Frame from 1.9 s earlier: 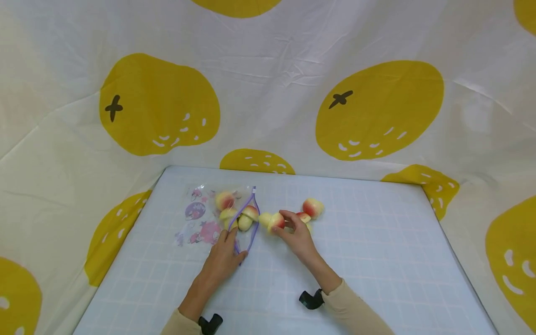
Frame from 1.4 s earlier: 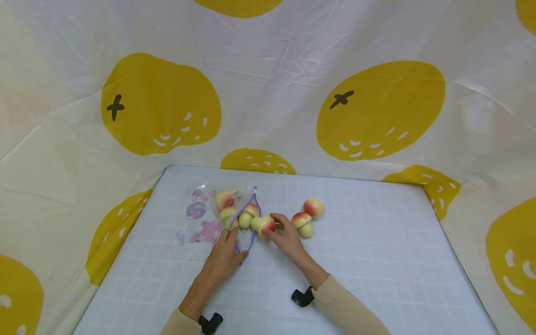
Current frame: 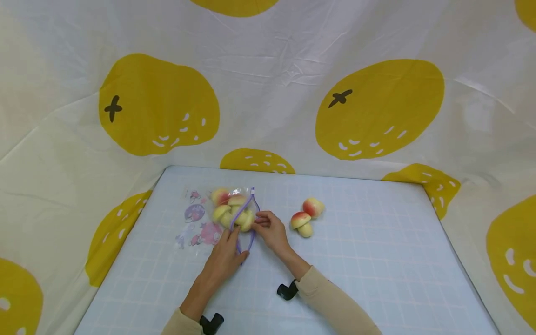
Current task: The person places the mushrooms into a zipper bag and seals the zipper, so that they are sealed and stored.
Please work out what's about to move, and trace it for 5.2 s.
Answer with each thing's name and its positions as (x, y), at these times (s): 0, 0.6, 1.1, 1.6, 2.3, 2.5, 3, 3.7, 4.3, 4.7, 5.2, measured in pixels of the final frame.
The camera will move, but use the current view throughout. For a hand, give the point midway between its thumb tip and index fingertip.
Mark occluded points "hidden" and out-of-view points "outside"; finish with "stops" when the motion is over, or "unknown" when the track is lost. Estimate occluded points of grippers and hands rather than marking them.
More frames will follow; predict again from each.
right hand: (252, 221) (259, 223) (266, 223) (283, 218) (297, 215) (304, 213) (319, 204) (323, 200) (318, 207) (318, 209) (321, 207)

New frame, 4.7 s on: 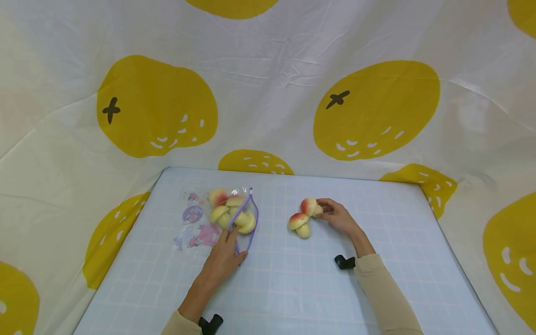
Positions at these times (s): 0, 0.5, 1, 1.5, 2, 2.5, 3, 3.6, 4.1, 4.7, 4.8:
clear zipper bag with purple seal: (216, 221) (216, 221) (216, 221) (216, 221) (216, 221) (216, 221) (216, 221) (213, 222) (207, 224) stops
yellow toy mushroom with red-tipped cap: (311, 207) (315, 206) (316, 202) (315, 201) (293, 210) (271, 228) (263, 228) (256, 227) (247, 225) (240, 218) (238, 217)
right hand: (316, 210) (320, 207) (322, 204) (322, 202) (300, 212) (276, 230) (267, 229) (261, 227) (251, 225) (242, 218) (242, 216)

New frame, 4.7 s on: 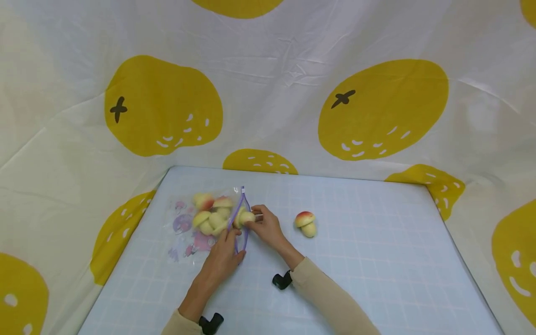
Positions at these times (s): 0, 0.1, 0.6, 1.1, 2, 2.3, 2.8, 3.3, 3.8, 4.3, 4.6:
yellow toy mushroom with red-tipped cap: (306, 223) (306, 223) (306, 223) (306, 223) (306, 223) (306, 223) (306, 223) (305, 223) (303, 223) (288, 218) (276, 216)
right hand: (246, 217) (246, 215) (250, 212) (255, 216) (297, 215) (309, 219) (315, 223) (312, 225) (310, 225) (296, 219) (282, 217)

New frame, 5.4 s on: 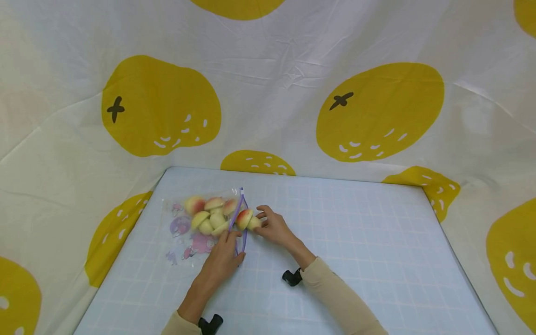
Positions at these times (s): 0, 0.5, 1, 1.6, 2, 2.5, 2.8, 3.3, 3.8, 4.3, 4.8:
yellow toy mushroom with red-tipped cap: (248, 221) (243, 221) (235, 216) (231, 216) (229, 217) (232, 224) stops
left hand: (241, 247) (241, 248) (241, 248) (241, 248) (241, 248) (242, 246) (244, 248) (245, 241) (240, 227) (229, 200) (231, 181)
right hand: (254, 221) (247, 220) (244, 214) (242, 216) (246, 217) (251, 221) (254, 220) (260, 218) (262, 217) (262, 213) (260, 205)

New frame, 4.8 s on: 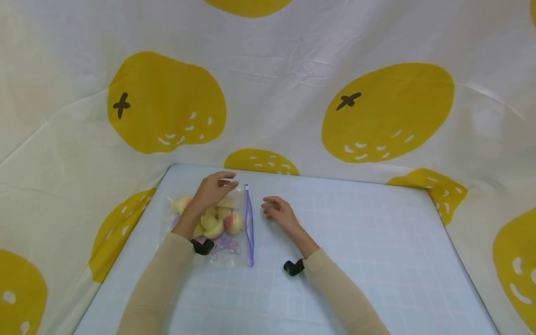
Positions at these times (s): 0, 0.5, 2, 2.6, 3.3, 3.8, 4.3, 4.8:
left hand: (235, 180) (241, 180) (244, 187) stops
right hand: (264, 204) (261, 195) (247, 190) (247, 192) (247, 195) (247, 199) (247, 203) (247, 209)

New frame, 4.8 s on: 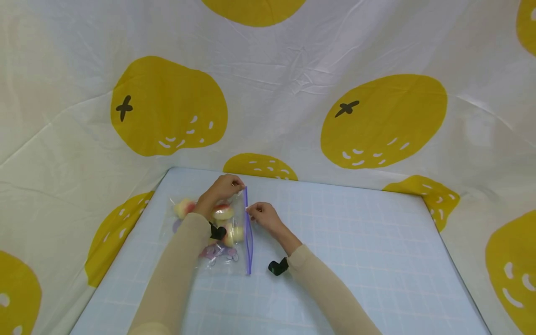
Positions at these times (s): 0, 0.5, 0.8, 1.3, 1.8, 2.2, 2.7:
right hand: (246, 212) (245, 218) (246, 222) (246, 230) (245, 240) (245, 248) (246, 262)

